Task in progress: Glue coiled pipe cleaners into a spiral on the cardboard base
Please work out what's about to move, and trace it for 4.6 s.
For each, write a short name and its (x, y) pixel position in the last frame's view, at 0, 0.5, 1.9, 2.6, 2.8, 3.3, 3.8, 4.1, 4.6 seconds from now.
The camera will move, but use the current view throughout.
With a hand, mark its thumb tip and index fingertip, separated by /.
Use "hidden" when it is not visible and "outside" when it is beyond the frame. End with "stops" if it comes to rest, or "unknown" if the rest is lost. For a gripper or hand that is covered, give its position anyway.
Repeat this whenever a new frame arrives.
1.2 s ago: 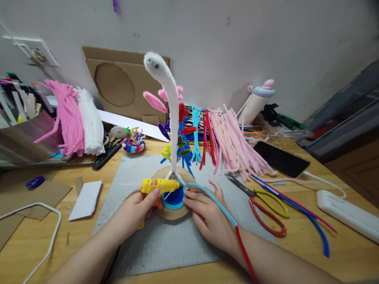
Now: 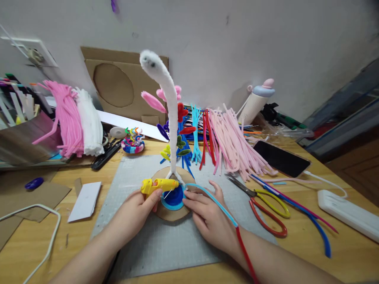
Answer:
yellow hot glue gun: (155, 186) (154, 184) (155, 177) (151, 178) (151, 178) (148, 182) (148, 189) (145, 192) (140, 198)
left hand: (162, 189)/(155, 210) (161, 187)/(152, 208) (162, 181)/(148, 199) (159, 181)/(152, 195) (159, 181)/(150, 196) (155, 186)/(139, 205) (156, 194)/(149, 204) (153, 198)/(146, 208) (147, 205)/(136, 222)

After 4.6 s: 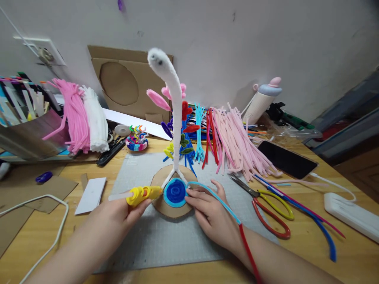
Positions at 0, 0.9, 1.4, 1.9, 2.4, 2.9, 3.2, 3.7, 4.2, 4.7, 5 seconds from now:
yellow hot glue gun: (143, 194) (138, 206) (140, 211) (142, 212) (141, 213) (146, 214) (149, 215) (161, 216) (170, 215) (175, 213) (176, 209)
left hand: (150, 201)/(139, 217) (145, 214)/(138, 225) (148, 220)/(144, 229) (148, 219)/(140, 236) (151, 223)/(152, 224) (152, 222)/(145, 236) (155, 223)/(150, 236) (164, 225)/(165, 226) (170, 222)/(169, 227) (175, 218)/(174, 223) (177, 216)/(175, 219)
right hand: (198, 208)/(183, 201) (198, 208)/(182, 202) (198, 208)/(182, 201) (198, 208)/(182, 201) (198, 208)/(182, 201) (200, 208)/(182, 201) (202, 207)/(183, 201) (209, 208)/(189, 191) (208, 207)/(190, 190) stops

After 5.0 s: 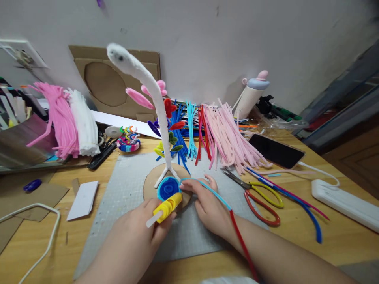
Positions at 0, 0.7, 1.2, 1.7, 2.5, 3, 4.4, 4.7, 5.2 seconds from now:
yellow hot glue gun: (166, 207) (150, 206) (134, 212) (120, 205) (101, 195) (98, 199) stops
joined light blue and red pipe cleaner: (231, 211) (231, 210) (232, 210) (232, 211) (230, 212) (220, 240) (129, 226) (123, 236) (120, 249)
left hand: (168, 214)/(167, 217) (158, 214)/(157, 218) (138, 207)/(148, 226) unknown
right hand: (201, 203)/(181, 186) (202, 204)/(182, 184) (201, 204)/(182, 184) (200, 204)/(181, 185) (200, 204)/(180, 190) (187, 203)/(176, 199) (193, 198)/(176, 192) (191, 192)/(175, 185) (186, 187)/(171, 180)

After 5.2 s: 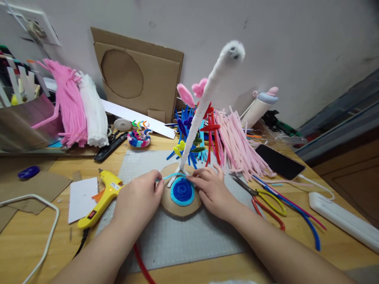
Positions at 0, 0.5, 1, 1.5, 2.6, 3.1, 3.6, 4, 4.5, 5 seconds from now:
joined light blue and red pipe cleaner: (136, 248) (130, 272) (128, 274) hidden hidden hidden hidden hidden (132, 255) (152, 248)
left hand: (161, 181)/(160, 183) (169, 187)/(168, 189) (168, 190)/(171, 190) (167, 192)/(169, 194) (168, 193)/(170, 193) (169, 194)/(170, 193) (168, 194)/(169, 195) (164, 202)/(162, 207) (165, 203)/(167, 206) (169, 203)/(167, 204)
right hand: (201, 187)/(186, 180) (196, 187)/(185, 179) (190, 182)/(184, 180) (187, 179)/(184, 181) (190, 181)/(181, 176) (195, 182)/(186, 176) (199, 185)/(190, 183) (199, 186)/(190, 183) (177, 260)/(167, 239) (152, 260)/(143, 263)

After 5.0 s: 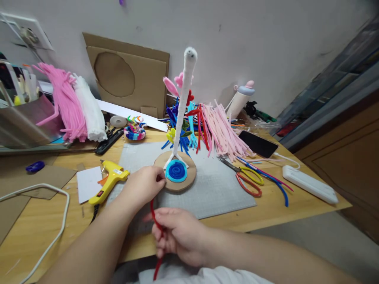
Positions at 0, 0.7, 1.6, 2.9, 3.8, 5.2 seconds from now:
joined light blue and red pipe cleaner: (153, 211) (184, 188) (182, 180) (188, 176) (189, 171) (195, 166)
left hand: (165, 180)/(163, 182) (167, 178)/(169, 178) (171, 179)/(173, 180) (175, 179)/(183, 180) (172, 185)/(188, 176) (176, 171)/(181, 161)
right hand: (154, 216)/(147, 220) (202, 187)/(188, 188) (199, 177)/(183, 176) (192, 173)/(194, 174) (191, 168)/(189, 170) (193, 186)/(183, 181)

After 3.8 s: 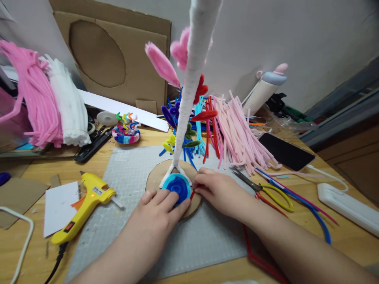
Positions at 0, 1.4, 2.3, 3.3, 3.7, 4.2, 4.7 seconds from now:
joined light blue and red pipe cleaner: (193, 193) (203, 188) stops
left hand: (170, 215)/(192, 202) (176, 195)/(183, 179) (176, 193)/(184, 175) (188, 214)/(184, 176) (163, 187)/(167, 168) (180, 200)/(181, 175) (197, 219)/(190, 184)
right hand: (197, 188)/(194, 191) (199, 220)/(184, 210) (200, 220)/(187, 212) (200, 219)/(188, 213) (200, 221)/(185, 209) (201, 220)/(187, 212) (199, 221)/(188, 217)

